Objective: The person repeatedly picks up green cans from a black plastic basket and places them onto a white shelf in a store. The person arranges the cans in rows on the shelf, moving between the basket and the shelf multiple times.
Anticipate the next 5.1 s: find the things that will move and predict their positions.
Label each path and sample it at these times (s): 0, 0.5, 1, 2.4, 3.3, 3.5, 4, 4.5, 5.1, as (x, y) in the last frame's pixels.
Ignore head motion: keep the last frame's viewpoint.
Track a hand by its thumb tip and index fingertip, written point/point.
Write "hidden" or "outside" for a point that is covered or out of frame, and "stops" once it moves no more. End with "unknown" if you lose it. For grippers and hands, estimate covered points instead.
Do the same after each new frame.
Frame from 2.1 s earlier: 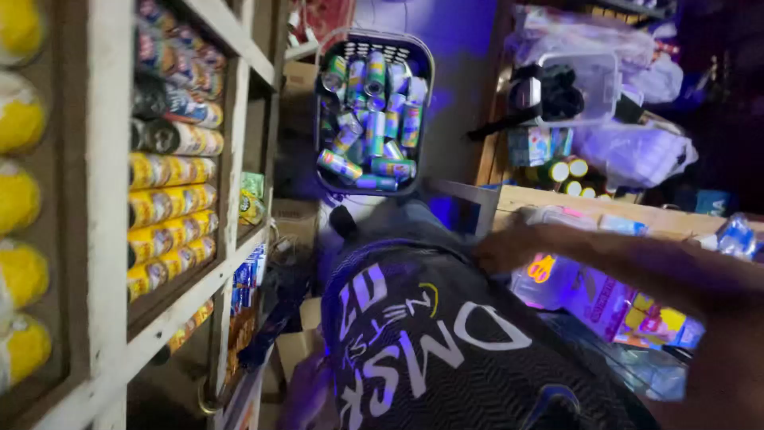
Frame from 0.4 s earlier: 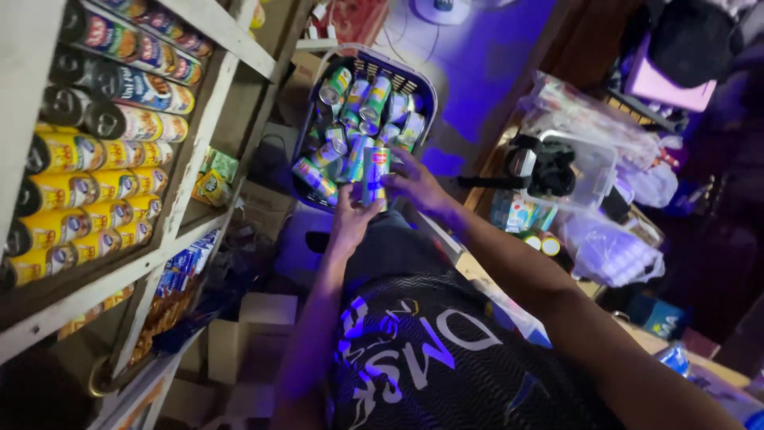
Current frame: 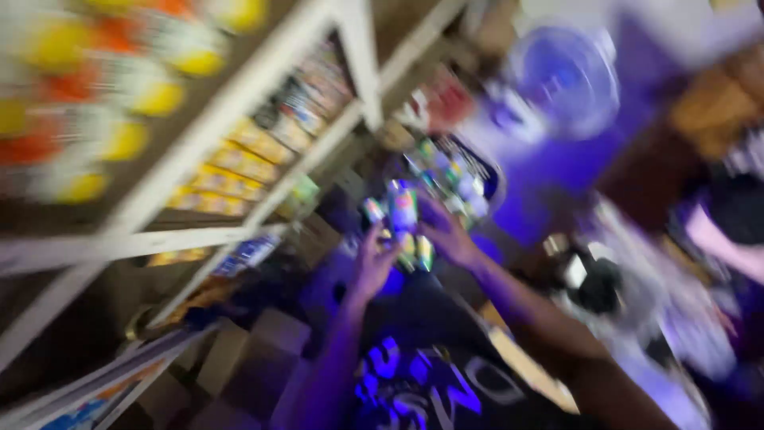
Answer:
green Del Monte juice can: (402, 208) (221, 231) outside outside outside stops
green Del Monte juice can: (412, 209) (412, 209) (412, 209) (412, 209) (412, 209) (412, 209) (412, 209) (415, 211) (401, 221)
left hand: (399, 246)/(383, 222) (286, 235)/(254, 208) (2, 237)/outside (4, 230)/outside (41, 276)/(31, 273) (285, 241)/(286, 233) (396, 239)/(394, 234) (408, 234)/(394, 212) (404, 237)/(398, 231)
right hand: (412, 232)/(412, 192) (288, 223)/(272, 177) outside outside (247, 257)/(234, 249) (367, 244)/(366, 241) (421, 247)/(422, 245) (412, 224)/(424, 218) (405, 225)/(403, 218)

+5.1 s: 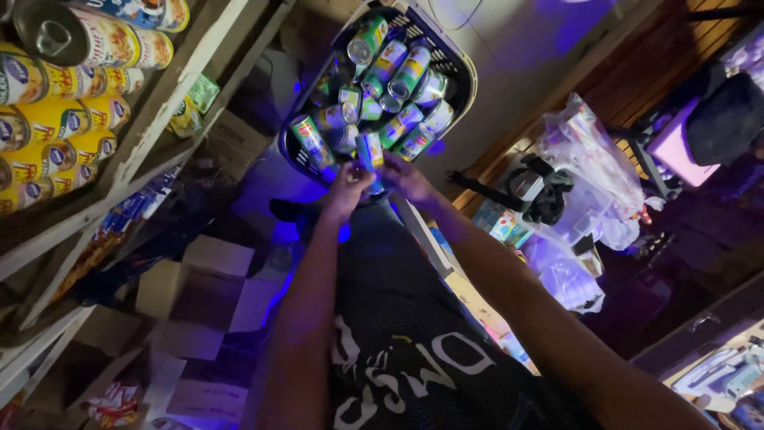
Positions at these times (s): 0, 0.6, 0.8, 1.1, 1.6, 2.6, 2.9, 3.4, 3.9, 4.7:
green Del Monte juice can: (371, 160) (346, 154) (318, 157) (249, 177) outside outside outside outside outside outside
left hand: (373, 175)/(364, 164) (348, 178)/(329, 153) (325, 181)/(301, 156) (265, 196)/(233, 176) (61, 289)/(8, 282) outside outside outside outside outside
right hand: (379, 170)/(374, 156) (360, 181)/(351, 147) (341, 186)/(324, 145) (279, 198)/(245, 156) (62, 288)/outside outside outside outside outside outside

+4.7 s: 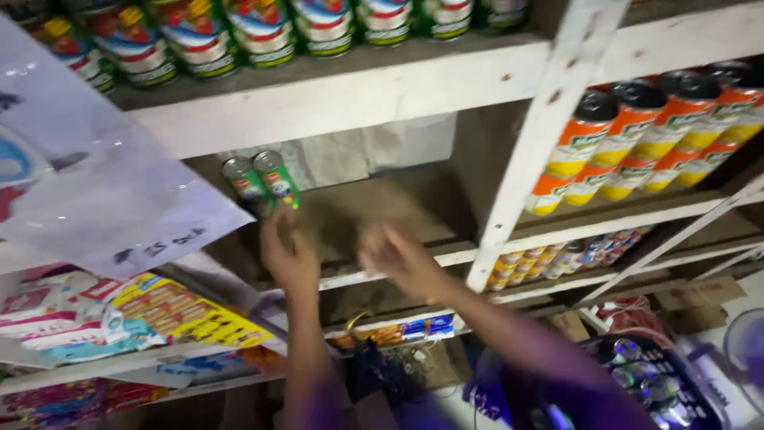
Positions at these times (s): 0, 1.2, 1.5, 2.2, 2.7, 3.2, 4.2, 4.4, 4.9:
green Del Monte juice can: hidden outside outside outside outside outside (493, 414) (456, 400) (344, 228)
left hand: (295, 229)/(282, 213) outside outside outside outside outside outside/(472, 413) outside/(437, 398) (352, 258)/(333, 235)
right hand: (370, 265)/(374, 249) outside outside outside outside outside outside/(508, 392) outside/(469, 377) (356, 265)/(359, 218)

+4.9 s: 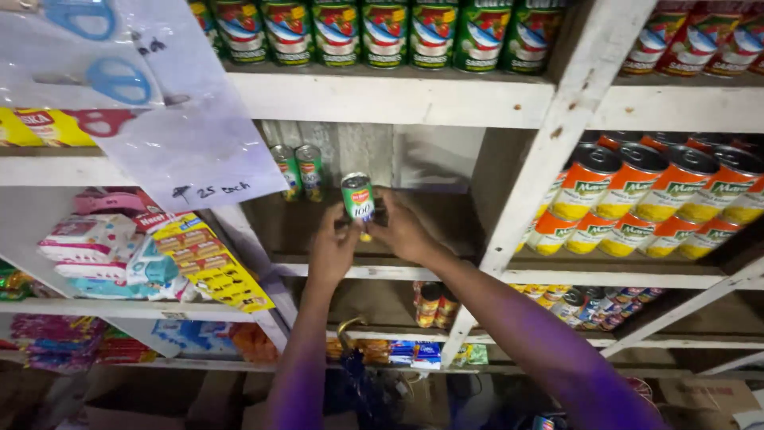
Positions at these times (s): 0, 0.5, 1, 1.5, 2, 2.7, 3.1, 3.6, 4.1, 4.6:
green Del Monte juice can: (358, 203) (322, 172) (281, 177) (280, 180) (267, 173) hidden hidden hidden hidden hidden
green Del Monte juice can: hidden hidden hidden hidden hidden outside outside outside outside (530, 422)
left hand: (360, 225)/(349, 207) (330, 202)/(319, 187) (308, 203)/(283, 193) (305, 207)/(278, 198) (302, 213)/(271, 201) (491, 413)/(491, 406) outside outside outside outside/(527, 425)
right hand: (362, 230)/(370, 196) (335, 206)/(342, 176) (316, 183)/(305, 186) (304, 212)/(303, 199) (310, 204)/(308, 206) outside outside outside outside outside

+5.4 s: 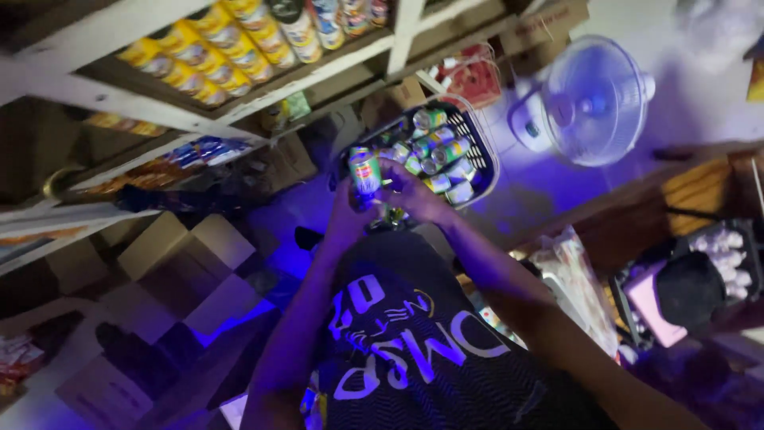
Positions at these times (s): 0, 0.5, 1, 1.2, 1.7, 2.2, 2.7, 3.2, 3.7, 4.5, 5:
green Del Monte juice can: (364, 174) (326, 192) (180, 172) (50, 139) outside outside outside outside outside hidden hidden
left hand: (379, 206)/(361, 177) (347, 215)/(326, 196) (215, 189)/(179, 166) (114, 163)/(62, 133) outside outside outside outside outside (354, 193)/(352, 188) (425, 207)/(423, 197)
right hand: (378, 198)/(371, 165) (346, 203)/(334, 179) (220, 175)/(183, 128) (117, 146)/(67, 90) outside outside outside outside outside (428, 228)/(424, 219) (430, 217)/(428, 215)

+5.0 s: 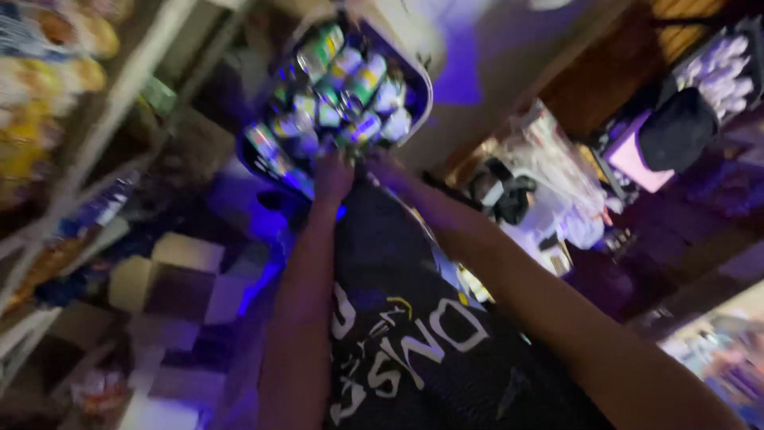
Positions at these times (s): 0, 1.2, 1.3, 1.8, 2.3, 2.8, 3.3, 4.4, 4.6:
green Del Monte juice can: hidden (327, 176) (314, 178) (218, 223) (76, 327) outside outside outside outside
left hand: (350, 162)/(344, 150) (336, 187)/(325, 163) (328, 189)/(307, 165) (264, 231)/(217, 206) (150, 310)/(77, 314) outside outside outside outside
right hand: (364, 164)/(361, 161) (337, 176)/(327, 153) (326, 180)/(314, 153) (258, 222)/(221, 186) (133, 317)/(66, 289) outside outside outside outside

